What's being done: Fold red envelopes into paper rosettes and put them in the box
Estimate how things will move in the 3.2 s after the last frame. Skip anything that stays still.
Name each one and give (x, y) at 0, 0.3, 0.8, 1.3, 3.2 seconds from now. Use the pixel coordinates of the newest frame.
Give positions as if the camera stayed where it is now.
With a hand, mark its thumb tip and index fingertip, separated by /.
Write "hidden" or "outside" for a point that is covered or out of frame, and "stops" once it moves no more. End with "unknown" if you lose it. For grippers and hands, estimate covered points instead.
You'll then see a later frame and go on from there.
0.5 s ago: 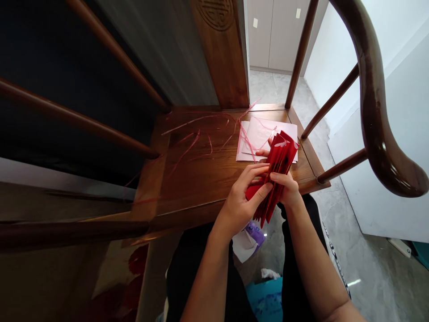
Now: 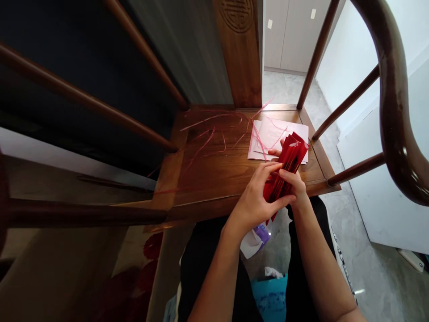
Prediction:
stack of red envelopes with gold foil: (286, 168) (287, 165) (221, 160) (197, 163) (197, 163)
left hand: (293, 196)/(285, 166) (283, 195)/(286, 166) (222, 172)/(213, 157) (232, 157)/(233, 144) (265, 159)/(273, 156)
right hand: (278, 170)/(274, 153) (282, 172)/(274, 149) (287, 159)/(288, 147) (286, 156)/(288, 149) (289, 154)/(284, 155)

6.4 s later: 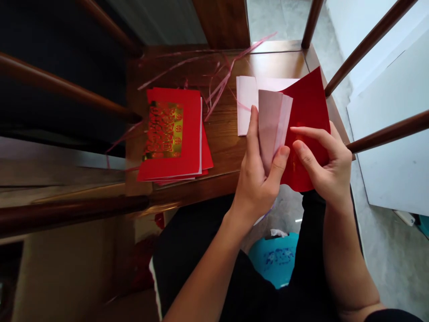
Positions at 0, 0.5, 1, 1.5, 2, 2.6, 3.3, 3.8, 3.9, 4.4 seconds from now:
bunch of red and gold sheets with pink backs: (290, 134) (308, 141) (312, 148) (308, 150) (309, 151) (308, 152) (307, 148) (303, 145) (301, 144) (300, 145)
left hand: (286, 150)/(263, 101) (299, 171)/(291, 117) (301, 176)/(308, 131) (297, 178)/(309, 139) (301, 176)/(312, 141) (304, 171)/(305, 133) (302, 165)/(302, 130) (306, 162)/(296, 127) (308, 165)/(297, 127) (309, 168)/(303, 134)
right hand: (299, 141)/(288, 131) (299, 146)/(295, 148) (302, 151)/(300, 153) (296, 157)/(301, 150) (292, 163)/(299, 150) (295, 158)/(297, 154) (306, 146)/(309, 152) (298, 147)/(301, 151) (293, 150)/(296, 152) (290, 154)/(293, 151)

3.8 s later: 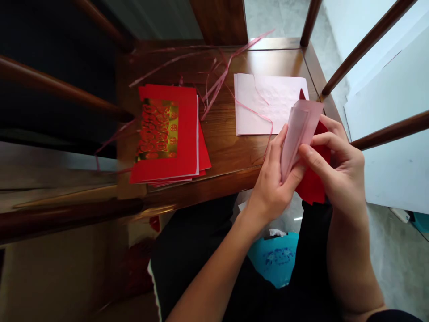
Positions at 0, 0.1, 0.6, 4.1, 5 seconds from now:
bunch of red and gold sheets with pink backs: (305, 145) (303, 144) (301, 145) (278, 130) (274, 131)
left hand: (308, 162)/(297, 126) (309, 165)/(297, 126) (310, 168)/(304, 133) (291, 158)/(274, 110) (297, 172)/(275, 122)
right hand: (300, 147)/(303, 151) (295, 150)/(297, 152) (291, 154)/(294, 151) (271, 146)/(264, 139) (260, 156)/(265, 144)

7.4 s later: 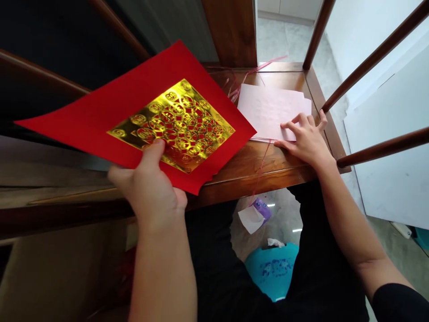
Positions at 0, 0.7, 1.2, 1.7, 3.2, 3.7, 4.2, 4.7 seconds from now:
bunch of red and gold sheets with pink backs: (171, 125) (174, 128) (205, 131) (273, 122) (235, 117) (272, 185) (270, 186) (295, 134)
single red and gold sheet with pink back: (273, 112) (273, 111) (282, 136) (297, 173) (288, 147) (285, 127) (273, 134) (296, 125)
left hand: (172, 142)/(129, 141) (172, 148)/(129, 148) (196, 134)/(179, 131) (268, 147)/(251, 127) (253, 159)/(258, 134) (272, 149)/(266, 141) (265, 152)/(253, 144) (281, 150)/(238, 102)
right hand: (275, 140)/(281, 130) (275, 133)/(271, 137) unknown

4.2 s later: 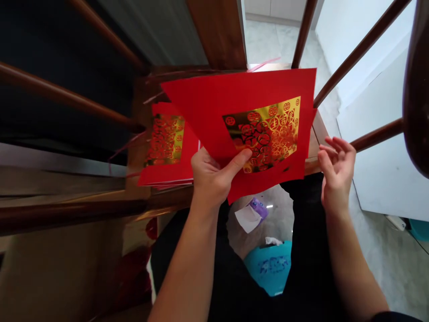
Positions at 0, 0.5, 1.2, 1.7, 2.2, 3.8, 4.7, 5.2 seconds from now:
bunch of red and gold sheets with pink backs: (258, 182) (279, 131) (291, 148) (294, 128) (297, 122) (284, 122) (264, 140) (260, 145)
single red and gold sheet with pink back: (258, 131) (279, 121) hidden hidden hidden hidden hidden hidden
left hand: (251, 149)/(241, 142) (265, 146)/(219, 101) (272, 155)/(268, 141) (237, 156)/(240, 140) (228, 150)/(228, 144) unknown
right hand: (317, 155)/(329, 144) (306, 135)/(314, 118) (295, 152)/(299, 144) (315, 133)/(316, 131) (317, 132)/(315, 133) (312, 133)/(309, 135) (297, 143)/(295, 140) (293, 151)/(291, 151)

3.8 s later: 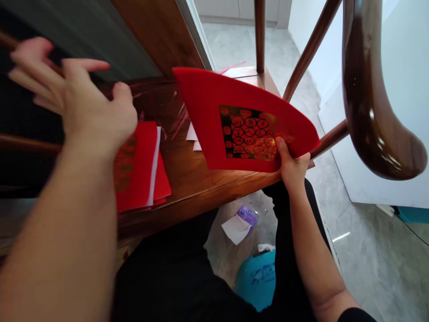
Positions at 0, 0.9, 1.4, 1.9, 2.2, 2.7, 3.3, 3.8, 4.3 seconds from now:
bunch of red and gold sheets with pink backs: (247, 130) (224, 153) (220, 158) (239, 208) (234, 212) (234, 203) (228, 187) (227, 184) (225, 190)
right hand: (278, 137)/(278, 140) (259, 152)/(259, 148) (256, 160)/(256, 159) (269, 196)/(260, 190) (273, 193)/(260, 195) (270, 198)/(259, 196) (258, 171)/(263, 174) (259, 162)/(258, 162) (259, 170)/(259, 170)

